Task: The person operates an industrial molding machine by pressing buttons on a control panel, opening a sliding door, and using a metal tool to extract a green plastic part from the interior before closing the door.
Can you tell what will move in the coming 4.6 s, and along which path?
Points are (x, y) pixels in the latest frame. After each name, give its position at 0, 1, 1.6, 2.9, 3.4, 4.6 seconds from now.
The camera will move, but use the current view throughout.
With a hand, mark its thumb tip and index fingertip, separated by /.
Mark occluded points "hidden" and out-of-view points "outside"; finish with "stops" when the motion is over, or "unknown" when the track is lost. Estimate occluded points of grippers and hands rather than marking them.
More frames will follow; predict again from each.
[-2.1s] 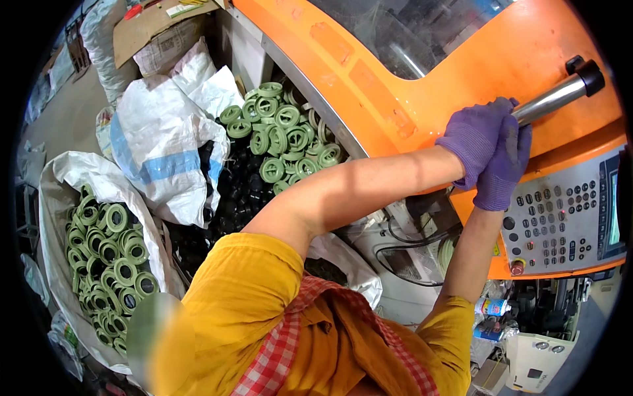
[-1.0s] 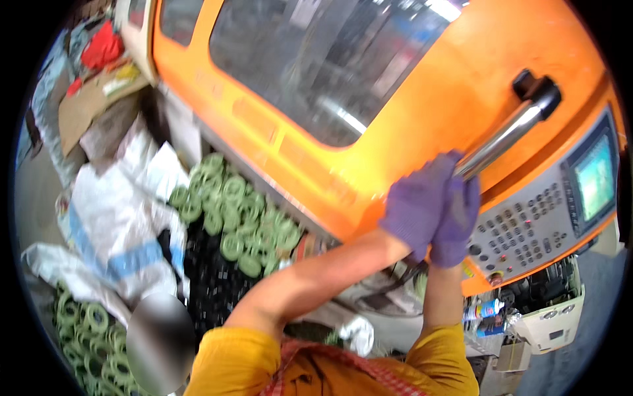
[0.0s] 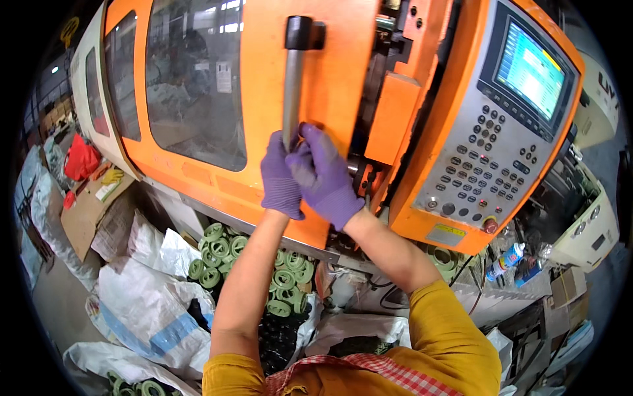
orange sliding machine door: (229, 94) (197, 92) (181, 131) (175, 71) (176, 69) (185, 101)
left hand: (305, 143)/(296, 138) (251, 127)/(243, 129) (230, 117)/(221, 116) (214, 118)/(211, 122) (219, 119)/(216, 122) (221, 108)/(213, 109)
right hand: (292, 158)/(305, 134) (313, 266)/(310, 253) (319, 290)/(318, 282) (404, 252)/(409, 243) (436, 176)/(445, 177) (335, 83)/(355, 77)

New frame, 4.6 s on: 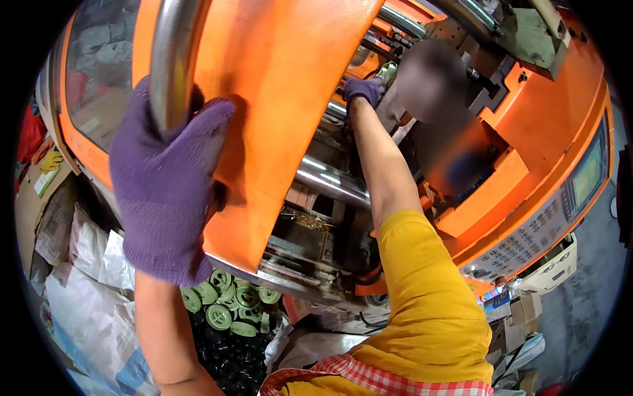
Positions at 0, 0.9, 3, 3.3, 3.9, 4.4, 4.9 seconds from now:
orange sliding machine door: (133, 69) (193, 30) (170, 119) (138, 110) (136, 111) (131, 134) (131, 134)
left hand: (220, 101)/(198, 97) (217, 112)/(193, 104) (152, 123)/(157, 82) (172, 111)/(173, 70) (115, 162)/(100, 142) (212, 374)/(204, 370) (222, 390)/(219, 387)
right hand: (352, 79)/(377, 79) (348, 68)/(356, 71) (289, 165)/(281, 168) (375, 353)/(378, 344) (465, 326)/(467, 324) (465, 300)/(466, 297) (477, 304)/(479, 304)

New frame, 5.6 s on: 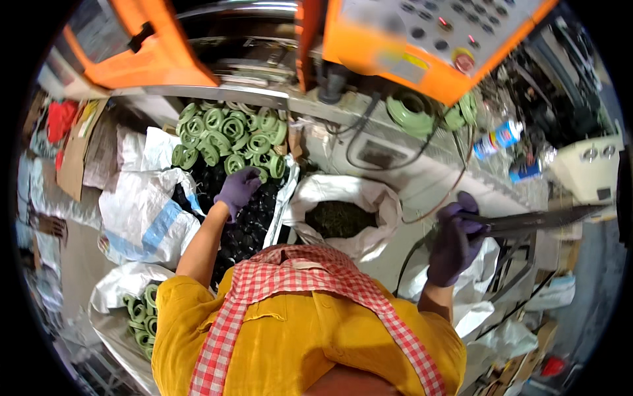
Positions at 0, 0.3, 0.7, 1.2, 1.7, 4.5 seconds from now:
orange sliding machine door: (114, 30) (114, 30) (111, 32) (119, 32) (119, 35) (97, 35)
long metal pliers: (519, 222) (386, 100) (251, 27) outside outside outside
left hand: (257, 182)/(256, 174) (182, 96)/(178, 88) (146, 2)/(128, 5) outside/(140, 1) outside/(140, 4) (113, 31)/(108, 35)
right hand: (453, 215)/(459, 212) (303, 182)/(311, 173) (223, 83)/(214, 67) outside outside (202, 21)/(204, 14)

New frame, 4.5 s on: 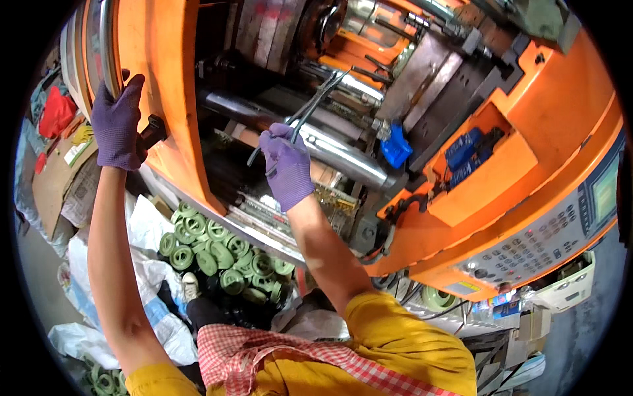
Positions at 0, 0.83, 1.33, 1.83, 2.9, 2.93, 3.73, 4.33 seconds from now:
orange sliding machine door: (114, 64) (115, 83) stops
long metal pliers: (305, 112) (370, 58) (426, 93) (418, 79) (391, 68) (390, 63) (387, 54) (397, 66)
green plastic ring part: (413, 57) (413, 57) (413, 57) (438, 74) (407, 62) (406, 59) (402, 53) (413, 63)
left hand: (138, 79)/(129, 76) (301, 92)/(305, 69) (341, 87)/(344, 72) (377, 73)/(376, 76) (375, 66)/(374, 77) (374, 67)/(372, 76) (377, 76)/(379, 74) (378, 85)/(378, 80)
right hand: (270, 139)/(274, 128) (350, 55)/(350, 55) (378, 77)/(377, 76) (384, 81)/(384, 81) (371, 66)/(371, 67) (368, 65)/(366, 67) (358, 64)/(353, 64) (361, 78)/(362, 76)

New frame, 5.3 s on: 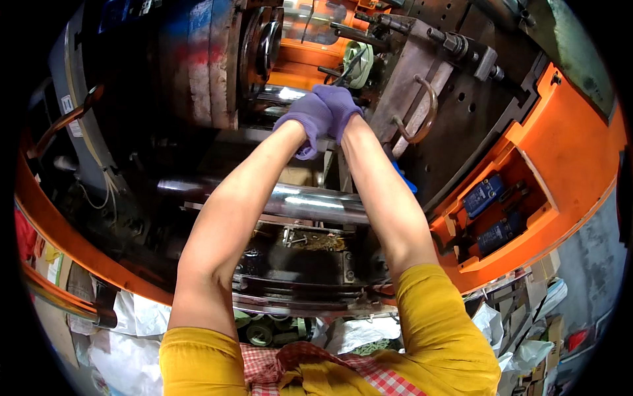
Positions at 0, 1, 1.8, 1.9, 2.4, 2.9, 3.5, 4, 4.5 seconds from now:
long metal pliers: (344, 76) (363, 353) (439, 360) (461, 346) (513, 291) (507, 284) stops
green plastic ring part: (357, 64) (281, 304) (376, 362) (376, 362) (376, 362) (376, 362) hidden hidden hidden
left hand: (333, 112)/(329, 111) (319, 368)/(327, 353) (112, 301)/(60, 274) (63, 253)/(34, 249) (93, 207)/(68, 204) (56, 211)/(51, 228) (59, 209)/(47, 199) (67, 214)/(49, 200) (147, 265)/(157, 287)
right hand: (312, 93)/(310, 94) (362, 367)/(362, 360) (416, 365)/(419, 359) (434, 356)/(441, 348) (496, 303)/(498, 301) (517, 294)/(522, 293) (516, 287)/(521, 284) (562, 275)/(564, 266) (547, 266)/(544, 253)

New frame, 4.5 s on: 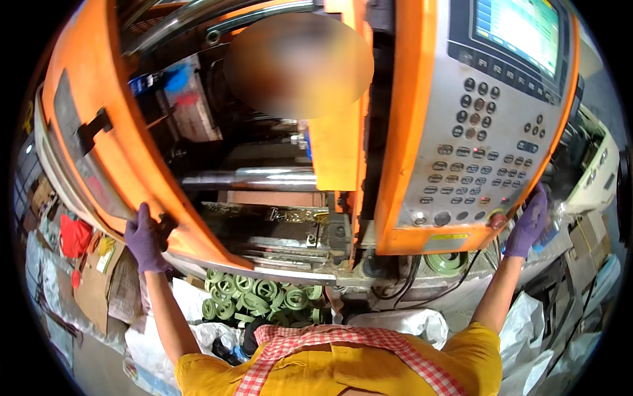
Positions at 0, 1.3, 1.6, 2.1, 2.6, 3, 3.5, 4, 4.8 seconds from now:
orange sliding machine door: (84, 134) (147, 88) (169, 125) (141, 81) (155, 56) (154, 57) (128, 113) (144, 130) (143, 126)
left hand: (143, 204)/(148, 220) (307, 221)/(306, 236) (333, 214)/(321, 229) (306, 230)/(299, 242) (306, 225)/(299, 249) (305, 222)/(300, 238) (314, 205)/(308, 220) (319, 195)/(312, 211) (325, 194)/(313, 207)
right hand: (540, 195)/(534, 181) (517, 185)/(517, 176) (531, 185)/(527, 175) (524, 192)/(519, 181) (524, 192)/(522, 182) (521, 194)/(524, 183) (512, 229)/(519, 214) (373, 354)/(369, 343) (339, 374)/(339, 363)

